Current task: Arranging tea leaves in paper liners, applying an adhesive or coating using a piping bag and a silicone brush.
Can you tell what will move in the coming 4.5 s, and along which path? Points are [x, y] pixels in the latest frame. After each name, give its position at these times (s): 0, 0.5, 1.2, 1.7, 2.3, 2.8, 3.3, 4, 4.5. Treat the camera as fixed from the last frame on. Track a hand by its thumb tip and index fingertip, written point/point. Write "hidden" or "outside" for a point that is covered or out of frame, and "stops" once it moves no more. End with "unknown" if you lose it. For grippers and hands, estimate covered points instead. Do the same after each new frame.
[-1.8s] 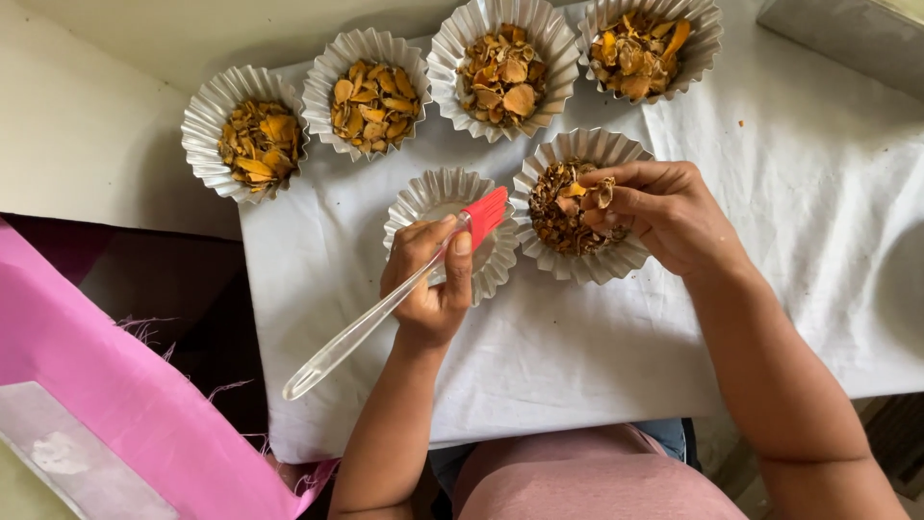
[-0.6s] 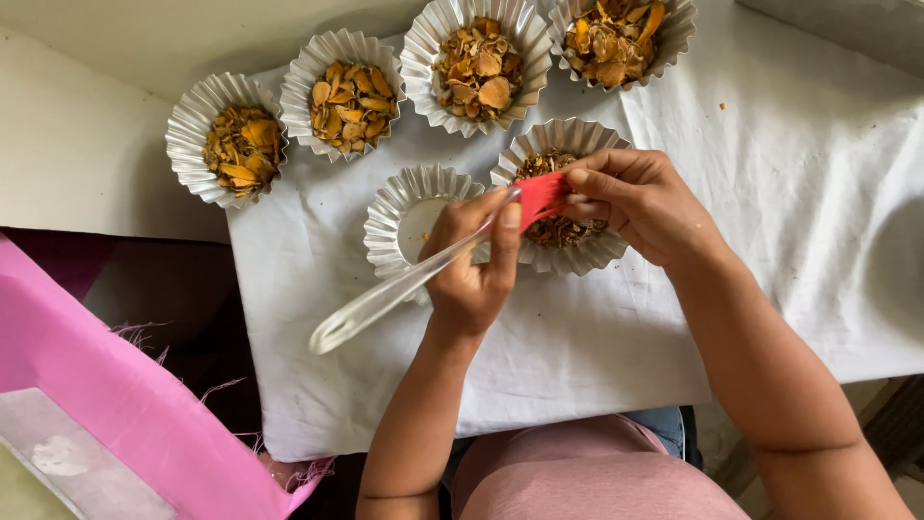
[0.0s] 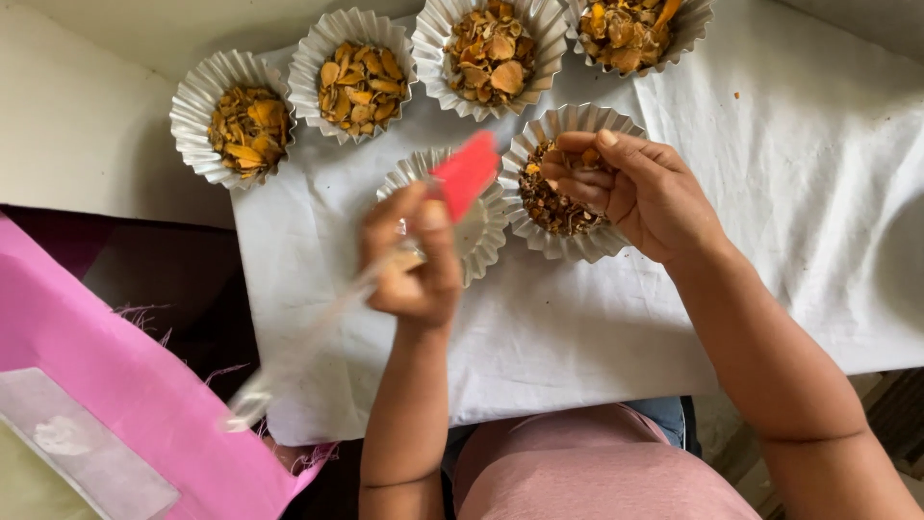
red silicone brush with clear handle: [372, 274] [313, 265] [301, 275] [347, 269] [483, 262] [448, 288] [394, 282] [378, 260] [398, 263]
pinch of dried tea pieces: [588, 159] [425, 223] stops
left hand: [432, 205]/[415, 187] [358, 204]/[348, 190] [336, 211]/[326, 201] [395, 205]/[384, 194] [548, 226]/[538, 197] [508, 224]/[492, 203] [447, 220]/[427, 200] [426, 197]/[410, 180] [455, 192]/[439, 179]
right hand: [603, 134]/[564, 137] [478, 198]/[453, 174] [450, 225]/[414, 190] [550, 196]/[556, 176] [619, 175]/[602, 151] [615, 175]/[603, 151] [597, 172]/[587, 148] [558, 228]/[563, 170] [568, 203]/[570, 193]

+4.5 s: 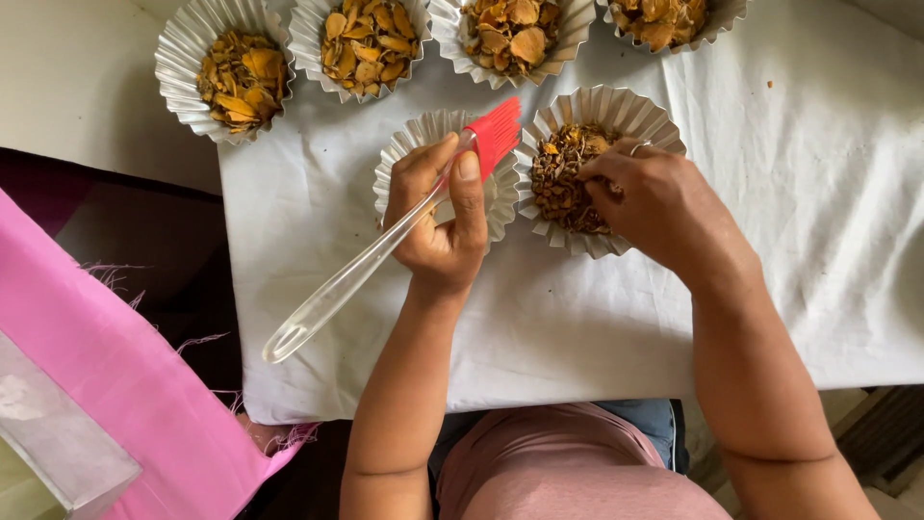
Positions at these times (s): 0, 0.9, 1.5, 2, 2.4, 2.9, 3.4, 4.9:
red silicone brush with clear handle: [399, 231] [479, 233] [316, 227] [341, 221] [369, 227] [385, 229] [393, 227] [336, 228]
pinch of dried tea pieces: hidden [606, 149] [451, 151] hidden hidden hidden hidden hidden
left hand: [468, 157]/[451, 141] [550, 181]/[536, 157] [348, 169]/[332, 147] [391, 161]/[376, 137] [427, 161]/[410, 138] [450, 159]/[433, 141] [463, 160]/[448, 139] [370, 173]/[356, 151]
right hand: [583, 185]/[585, 176] [621, 154]/[613, 137] [464, 158]/[443, 137] [584, 140]/[564, 110] [551, 200]/[556, 137] [541, 197]/[552, 150] [586, 171]/[583, 155] [454, 183]/[441, 173]

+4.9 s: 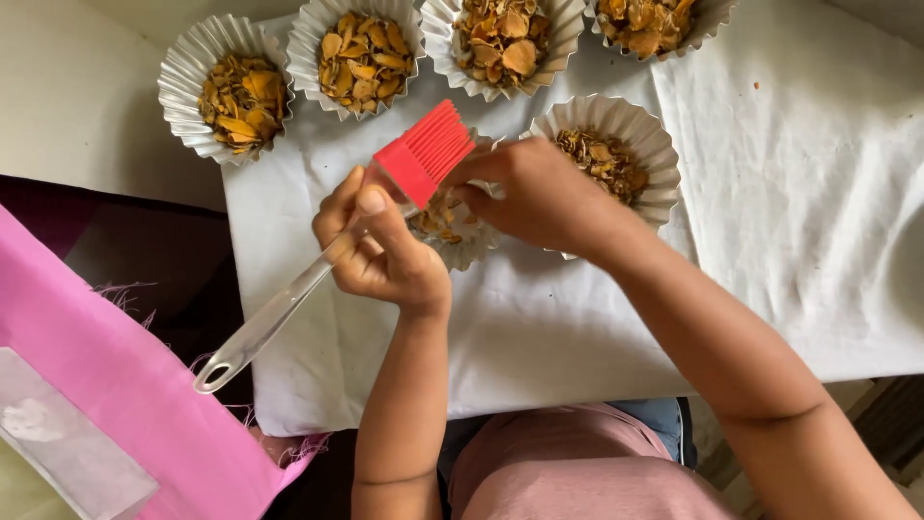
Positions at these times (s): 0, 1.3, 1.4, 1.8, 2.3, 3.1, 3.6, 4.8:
red silicone brush with clear handle: [339, 248] [406, 242] [421, 242] [452, 246] [416, 253] [339, 250] [374, 252] [362, 251]
pinch of dried tea pieces: hidden [565, 171] [570, 166] [596, 154] [619, 156] hidden hidden hidden
left hand: [370, 195]/[356, 174] [471, 182]/[459, 162] [491, 185]/[478, 160] [524, 199]/[511, 171] [490, 206]/[481, 182] [372, 195]/[365, 177] [425, 194]/[410, 176] [417, 182]/[401, 167]
right hand: [451, 198]/[439, 189] [574, 175]/[571, 167] [584, 174]/[579, 159] [605, 155]/[600, 140] [639, 166]/[624, 146] [481, 172]/[469, 167] [577, 241]/[585, 165] [585, 192]/[597, 181]

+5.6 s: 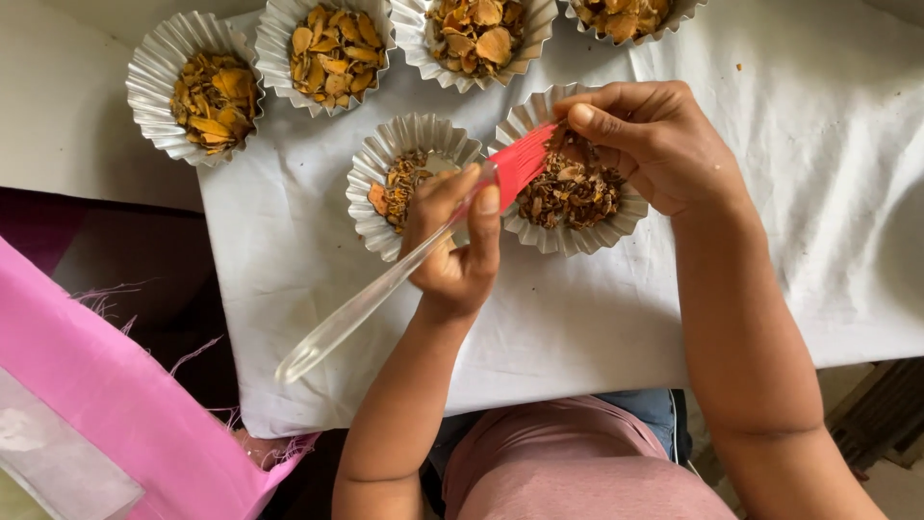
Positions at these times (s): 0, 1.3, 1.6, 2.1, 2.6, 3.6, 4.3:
red silicone brush with clear handle: [422, 253] [316, 246] [327, 249] [356, 240] [428, 258] [285, 241] [311, 230]
pinch of dried tea pieces: hidden hidden hidden [547, 162] [576, 146] hidden hidden
left hand: [485, 199]/[469, 175] [351, 191]/[338, 172] [371, 188]/[361, 171] [420, 177]/[407, 158] [501, 206]/[485, 183] [306, 190]/[302, 174] [346, 170]/[333, 153]
right hand: [577, 117]/[560, 105] [552, 131]/[545, 104] [532, 225]/[548, 151] [555, 169]/[550, 153] [586, 154]/[570, 135] [472, 155]/[448, 126] [542, 201]/[557, 133]

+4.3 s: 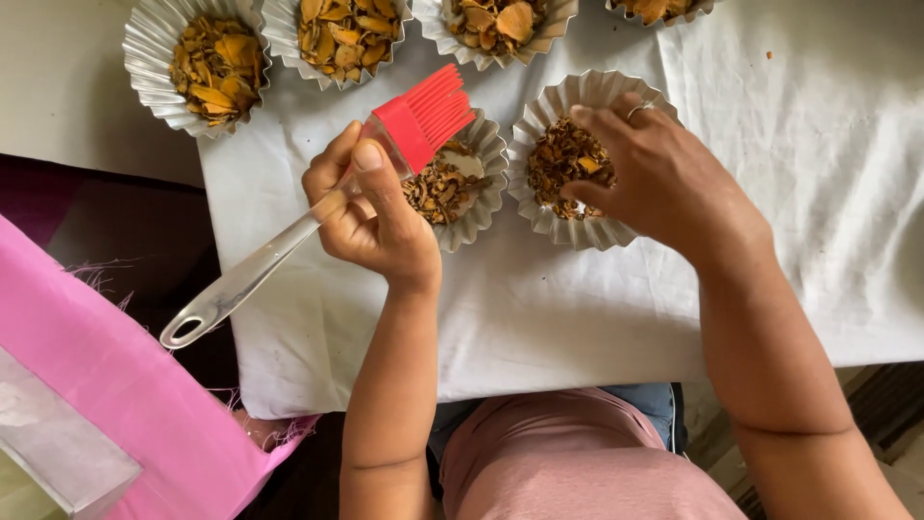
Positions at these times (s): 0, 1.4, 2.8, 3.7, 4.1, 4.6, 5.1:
red silicone brush with clear handle: [325, 209] [454, 224] [327, 216] [334, 215] [336, 212] [396, 217] [464, 229]
pinch of dried tea pieces: hidden hidden hidden hidden hidden [579, 161] [616, 142]
left hand: [365, 147]/[351, 129] [532, 176]/[523, 153] [366, 153]/[350, 135] [385, 148]/[370, 130] [385, 149]/[371, 131] [467, 159]/[451, 134] [546, 187]/[523, 155]
right hand: [561, 189]/[579, 118] [625, 129]/[609, 121] [542, 201]/[558, 129] [560, 195]/[573, 161] [582, 215]/[575, 186] [588, 171]/[583, 156] [612, 128]/[600, 112]

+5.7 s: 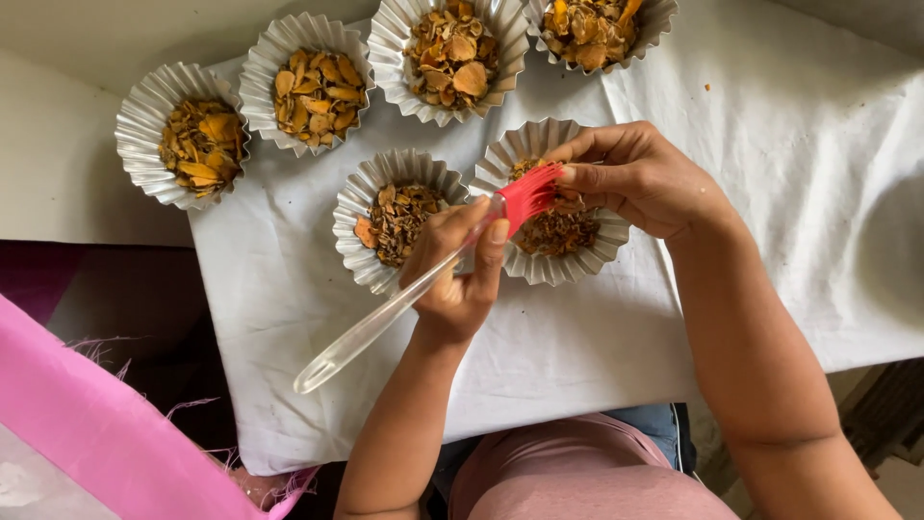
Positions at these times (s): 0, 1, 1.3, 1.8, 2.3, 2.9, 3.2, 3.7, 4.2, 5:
red silicone brush with clear handle: [430, 277] [301, 288] [326, 281] [345, 281] [419, 266] [331, 279] [302, 284] [307, 282] [312, 277] [318, 272]
pinch of dried tea pieces: hidden hidden hidden [535, 210] [568, 176] [534, 196] hidden hidden hidden hidden
left hand: [500, 224]/[483, 201] [333, 231]/[321, 208] [370, 215]/[354, 198] [398, 216]/[383, 198] [485, 233]/[475, 204] [367, 243]/[364, 217] [320, 245]/[317, 223] [334, 238]/[331, 215] [343, 233]/[338, 214] [355, 222]/[347, 204]
right hand: [563, 178]/[553, 164] [549, 224]/[545, 174] [559, 241]/[551, 196] [541, 220]/[539, 210] [570, 184]/[561, 171] [550, 204]/[540, 188] [428, 216]/[439, 232] [584, 245]/[573, 229] [515, 254]/[518, 181] [535, 209]/[533, 198]

